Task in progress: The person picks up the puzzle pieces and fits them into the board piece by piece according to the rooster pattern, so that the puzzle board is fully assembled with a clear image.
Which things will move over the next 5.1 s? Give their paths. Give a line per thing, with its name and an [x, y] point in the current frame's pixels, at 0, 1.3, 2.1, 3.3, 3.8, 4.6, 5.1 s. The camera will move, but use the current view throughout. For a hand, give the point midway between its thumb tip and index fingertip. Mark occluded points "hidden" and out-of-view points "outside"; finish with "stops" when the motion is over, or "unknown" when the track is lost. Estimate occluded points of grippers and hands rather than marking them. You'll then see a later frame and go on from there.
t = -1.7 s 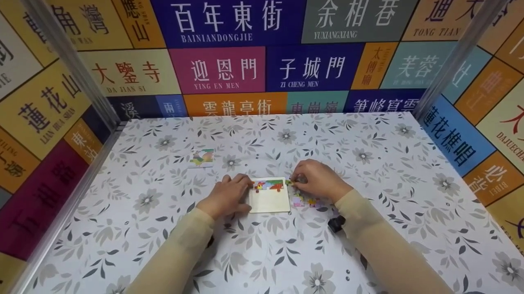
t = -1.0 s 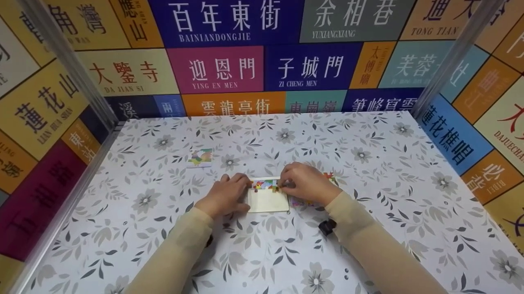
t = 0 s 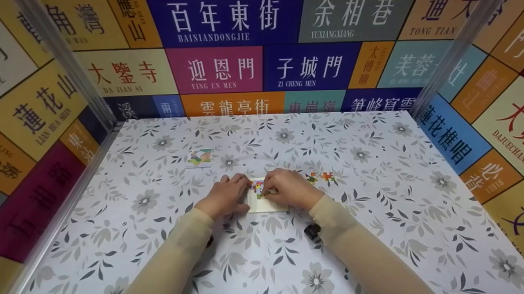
right hand: [269, 192] [263, 193] [278, 189] [310, 180] [317, 177] stops

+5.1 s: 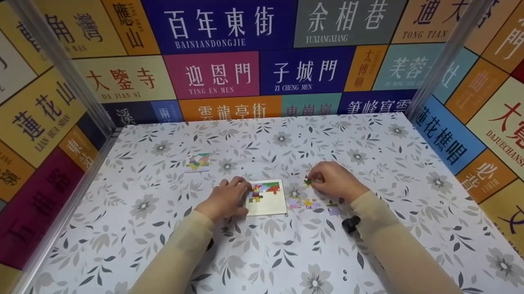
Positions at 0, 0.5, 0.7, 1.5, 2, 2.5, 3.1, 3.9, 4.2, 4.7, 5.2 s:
dark green puzzle piece: [308, 180] [306, 183] [305, 184] [293, 189] [286, 193] [278, 195] [269, 196] [264, 198] stops
right hand: [315, 178] [313, 181] [312, 182] [300, 187] [293, 190] [284, 193] [276, 195] [272, 194] [271, 194] [276, 189] [288, 182]

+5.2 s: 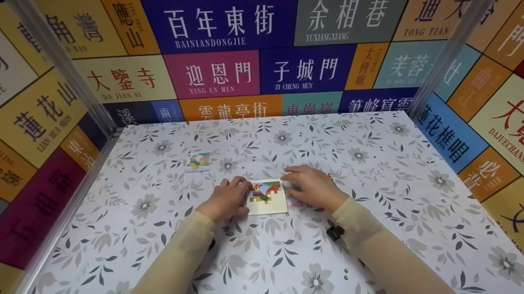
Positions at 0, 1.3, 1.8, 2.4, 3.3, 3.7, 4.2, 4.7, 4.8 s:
orange and red puzzle piece: [329, 176] [324, 176] [325, 177] [324, 177] [319, 180] [312, 183] [305, 186] [296, 190] [294, 191]
right hand: [289, 181] [326, 174] [332, 176] [332, 176] [327, 179] [320, 181] [315, 184] [306, 189] [303, 189]

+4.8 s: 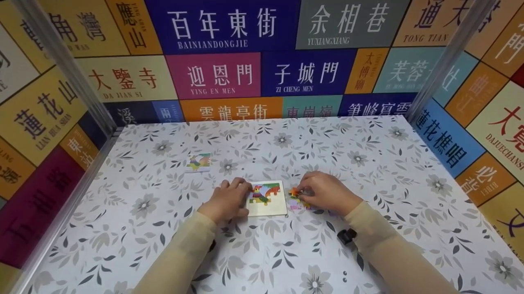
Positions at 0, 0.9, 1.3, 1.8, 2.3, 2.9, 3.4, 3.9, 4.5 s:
orange and red puzzle piece: [294, 193] [278, 195] [275, 196] stops
right hand: [302, 191] [288, 195] [284, 195] stops

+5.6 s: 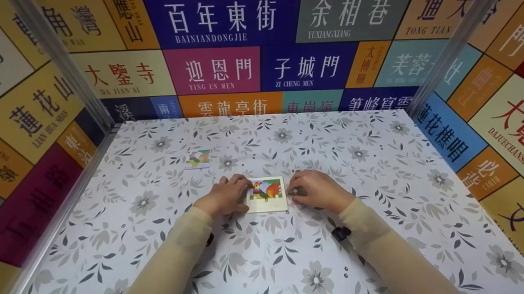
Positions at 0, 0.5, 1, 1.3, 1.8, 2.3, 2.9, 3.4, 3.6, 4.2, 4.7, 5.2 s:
lilac and pink puzzle piece: [295, 203] [294, 201] [295, 201] [295, 201] [295, 200] [291, 200] [283, 202] [274, 204] [268, 203] [259, 204] stops
right hand: [294, 192] [301, 196] [302, 198] [301, 199] [301, 196] [297, 197] [288, 199] [279, 202] [274, 202] [268, 204] [264, 203] [262, 202]

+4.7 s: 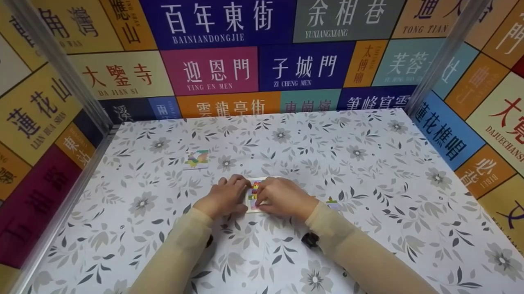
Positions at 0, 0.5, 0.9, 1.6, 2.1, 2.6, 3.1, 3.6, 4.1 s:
right hand: [262, 203] [260, 202] [258, 203] [258, 204] [265, 199] [277, 192] [292, 191] [305, 190] [311, 195]

